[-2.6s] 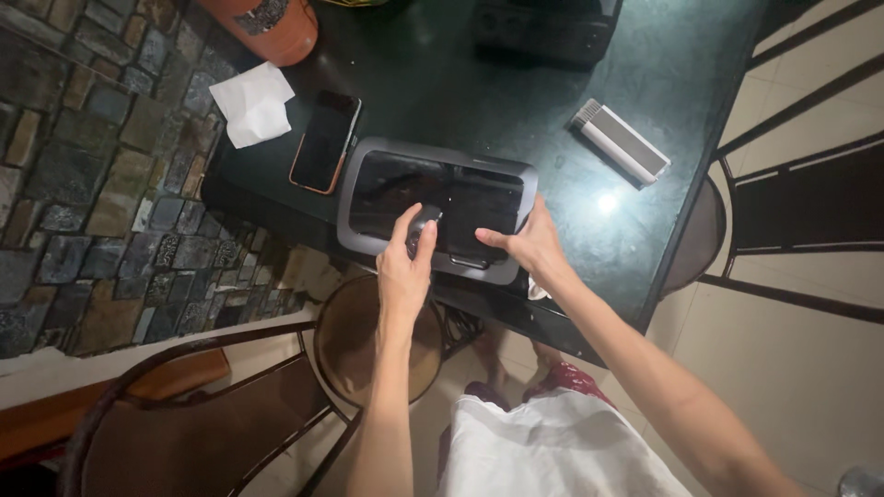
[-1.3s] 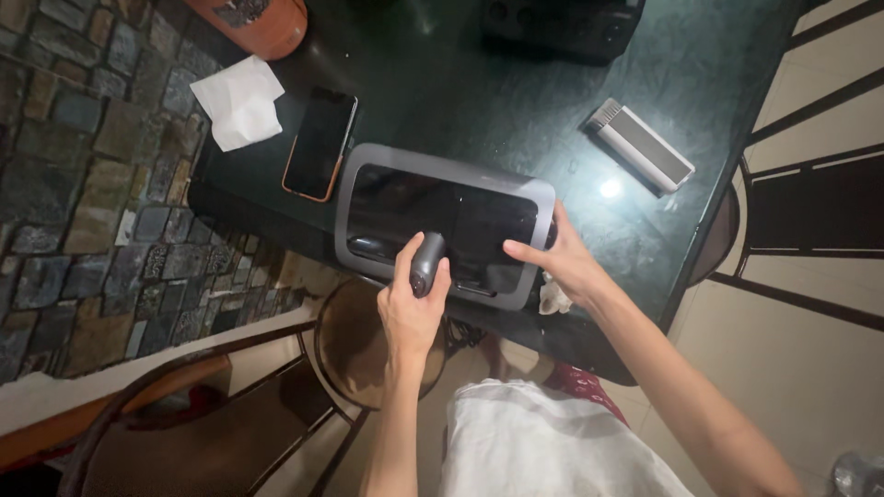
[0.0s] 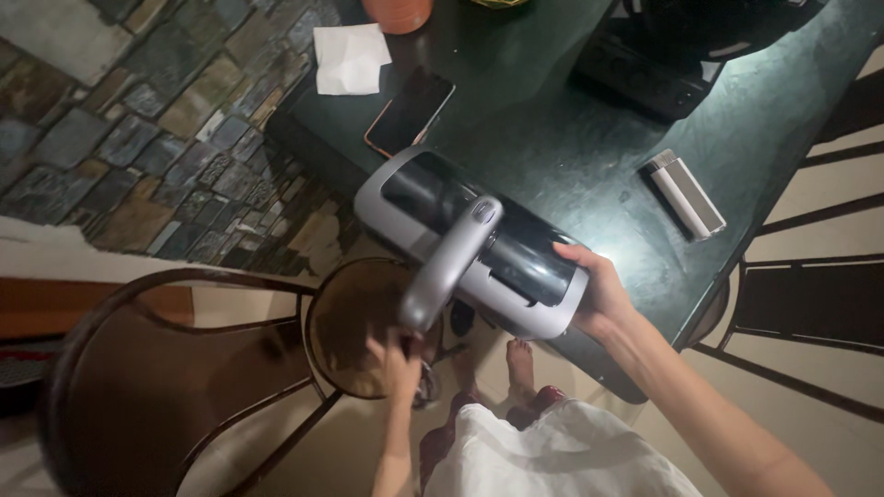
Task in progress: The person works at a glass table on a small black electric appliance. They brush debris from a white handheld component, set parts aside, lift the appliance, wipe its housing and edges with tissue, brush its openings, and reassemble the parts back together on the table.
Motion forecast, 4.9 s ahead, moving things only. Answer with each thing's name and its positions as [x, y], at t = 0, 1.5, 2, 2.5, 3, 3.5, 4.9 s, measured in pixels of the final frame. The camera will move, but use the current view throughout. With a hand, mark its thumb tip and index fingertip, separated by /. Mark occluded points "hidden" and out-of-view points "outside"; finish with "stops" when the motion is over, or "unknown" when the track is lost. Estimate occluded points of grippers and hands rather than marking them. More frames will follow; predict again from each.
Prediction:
black and grey corded handheld vacuum: [470, 248] [519, 202] [521, 174] [521, 170] [492, 191] [501, 203] [457, 227]
left hand: [418, 335]/[401, 320] [522, 168]/[511, 27] [442, 77]/[416, 66] [382, 49]/[395, 92] [335, 125]/[368, 150] [361, 187]/[349, 129] [333, 180]/[319, 185]
right hand: [563, 248]/[549, 246] [586, 202]/[539, 231] [575, 177]/[551, 150] [572, 174]/[542, 164] [523, 212]/[545, 174] [550, 211]/[538, 185] [577, 211]/[526, 190]

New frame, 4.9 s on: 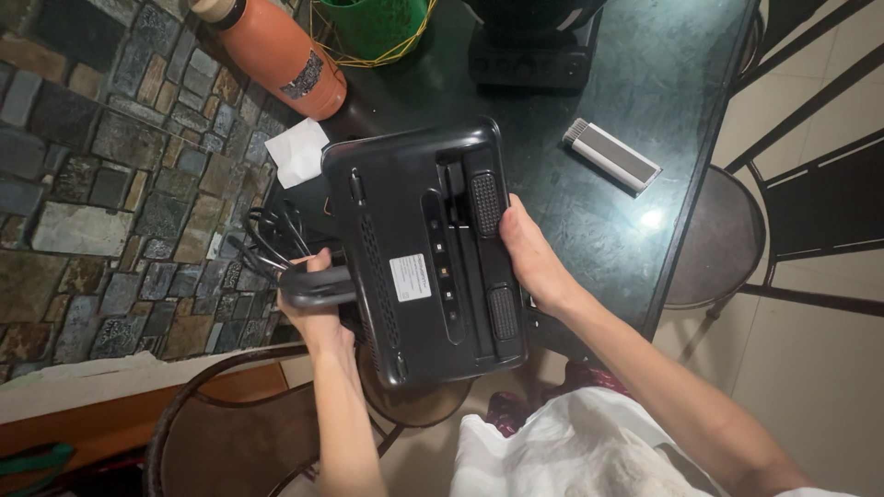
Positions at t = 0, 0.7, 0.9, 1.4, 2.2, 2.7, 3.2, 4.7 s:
black and grey corded handheld vacuum: [417, 260] [394, 293] [378, 314] [415, 360] [441, 360] [444, 364] [406, 376] [406, 376]
round black Orashare desk fan: [536, 28] [536, 28] [536, 28] [536, 28] [536, 28] [536, 28] [536, 28] [514, 0]
left hand: [321, 253]/[313, 260] [338, 312]/[303, 281] [338, 340]/[312, 313] [377, 356]/[362, 356] [414, 335]/[407, 348] [421, 333]/[400, 355] [417, 316]/[390, 308] [483, 174]/[460, 163]
right hand: [509, 210]/[476, 203] [471, 207]/[436, 250] [443, 237]/[412, 273] [433, 280]/[429, 306] [453, 314]/[466, 298] [470, 331]/[487, 320] [479, 301]/[467, 292] [496, 34]/outside

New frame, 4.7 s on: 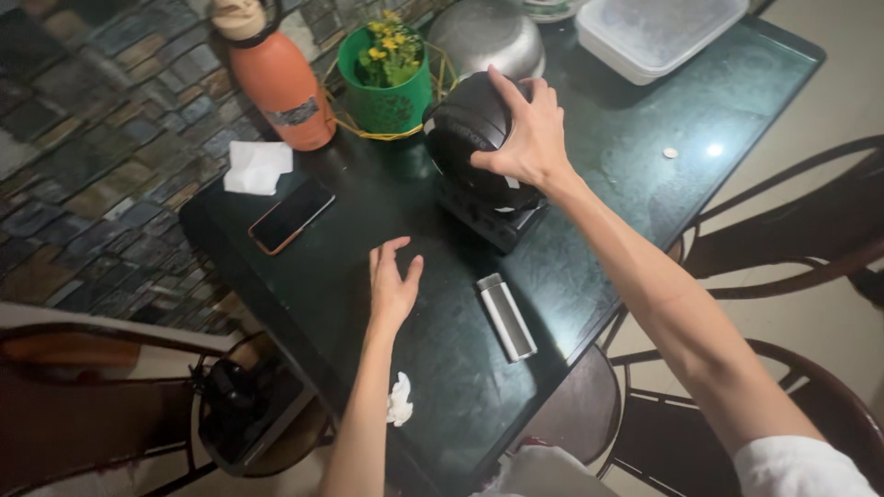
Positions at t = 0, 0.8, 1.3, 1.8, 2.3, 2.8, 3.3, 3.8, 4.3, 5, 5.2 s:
round black Orashare desk fan: [486, 155] [354, 257] [344, 295] [357, 283] [365, 281] [367, 278] [353, 287] [350, 291] stops
crumpled white tissue: [399, 400] [399, 400] [399, 400] [399, 400] [415, 383] [398, 322] [375, 240] [311, 322] [240, 373] [318, 328] [259, 351]
left hand: [418, 258]/[404, 238] [375, 304]/[313, 289] [366, 333]/[269, 283] [355, 314]/[293, 228] [374, 306]/[319, 214] [386, 273]/[334, 215] [395, 299]/[331, 227] [390, 300]/[325, 229] [382, 299]/[319, 229] [381, 299]/[315, 225] [383, 298]/[314, 224]
right hand: [478, 158]/[491, 68] [382, 261]/[320, 187] [392, 298]/[317, 224] [525, 324]/[524, 296] [460, 373]/[443, 344] [335, 289]/[308, 254] [451, 197]/[447, 182] [445, 265]/[427, 244] [384, 295]/[355, 283] [441, 256]/[417, 244] [379, 289]/[365, 265]

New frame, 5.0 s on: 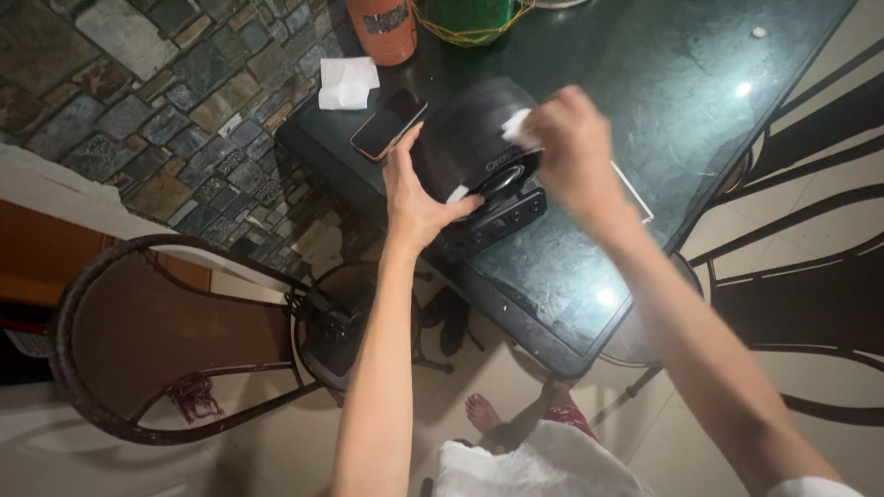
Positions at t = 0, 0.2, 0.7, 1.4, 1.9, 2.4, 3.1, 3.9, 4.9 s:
round black Orashare desk fan: [478, 157] [480, 160] [480, 152] [468, 166] [461, 177] [454, 181] [461, 181] [464, 177] [468, 177]
crumpled white tissue: [519, 128] [471, 149] [507, 129] [543, 110] [539, 126] [503, 104] [565, 187] [567, 118] [561, 138]
left hand: [479, 198]/[420, 123] [480, 198]/[418, 123] [443, 201]/[406, 128] [448, 217]/[402, 123] [428, 227]/[395, 130] [427, 232]/[393, 133] [422, 231]/[388, 132] [424, 229]/[394, 132] [430, 228]/[400, 129]
right hand: [546, 139]/[528, 124] [489, 176]/[478, 150] [444, 213]/[437, 189] [541, 126]/[537, 117] [534, 157]/[532, 146] [498, 151]/[487, 132] [558, 190]/[557, 185] [566, 147]/[544, 120] [544, 176]/[544, 160]

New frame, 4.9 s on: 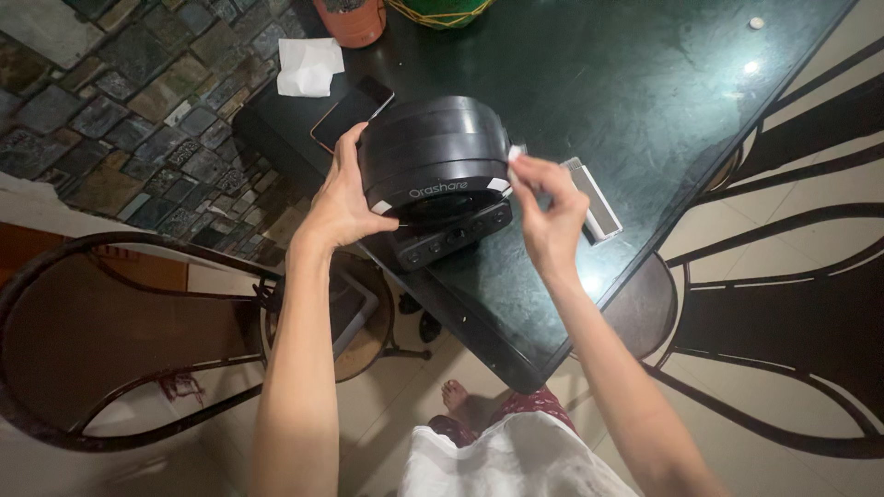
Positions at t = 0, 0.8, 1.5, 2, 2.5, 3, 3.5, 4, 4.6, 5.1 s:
round black Orashare desk fan: [438, 174] [435, 174] [433, 172] [433, 165] [444, 156] [442, 155] [440, 162] [467, 151] stops
crumpled white tissue: [517, 156] [537, 160] [532, 168] [518, 187] [513, 173] [519, 130] [505, 102] [392, 183] [398, 183] [403, 183]
left hand: [398, 226]/[364, 122] [393, 219]/[357, 115] [390, 220]/[354, 117] [398, 214]/[350, 119] [406, 206]/[360, 113] [407, 209]/[361, 115] [429, 222]/[352, 126] [455, 208]/[383, 148] [463, 220]/[396, 159] [457, 208]/[397, 151]
right hand: [514, 178]/[514, 162] [538, 171]/[540, 165] [530, 190]/[527, 195] [523, 195]/[521, 201] [523, 180]/[525, 174] [519, 146]/[520, 139] [505, 125]/[502, 119] [421, 233]/[405, 212] [432, 215]/[416, 190] [440, 223]/[422, 198]

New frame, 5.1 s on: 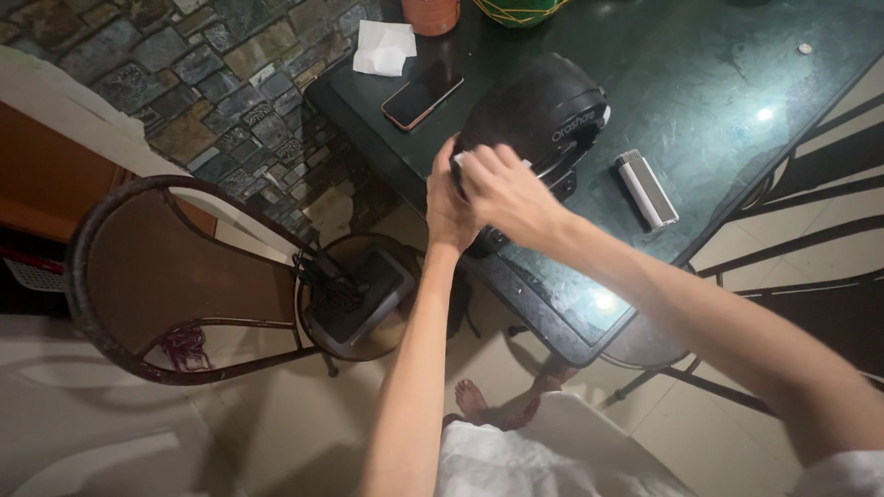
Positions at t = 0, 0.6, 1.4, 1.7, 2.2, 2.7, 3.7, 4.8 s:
round black Orashare desk fan: [530, 135] [527, 136] [514, 140] [531, 134] [530, 135] [518, 150] [465, 162] [462, 164]
crumpled white tissue: [461, 160] [494, 170] [518, 108] [528, 97] [543, 78] [557, 61] [514, 120] [498, 81]
left hand: [508, 191]/[456, 132] [517, 198]/[453, 131] [519, 197]/[453, 135] [516, 195]/[460, 135] [514, 201]/[454, 137] [508, 201]/[450, 136] [454, 218]/[402, 151] [444, 219]/[392, 152]
right hand: [491, 203]/[478, 177] [528, 192]/[503, 170] [540, 113]/[528, 112] [472, 165]/[466, 156] [491, 134]/[490, 112] [566, 84]/[556, 74] [534, 141]/[526, 125] [516, 99]/[511, 74]

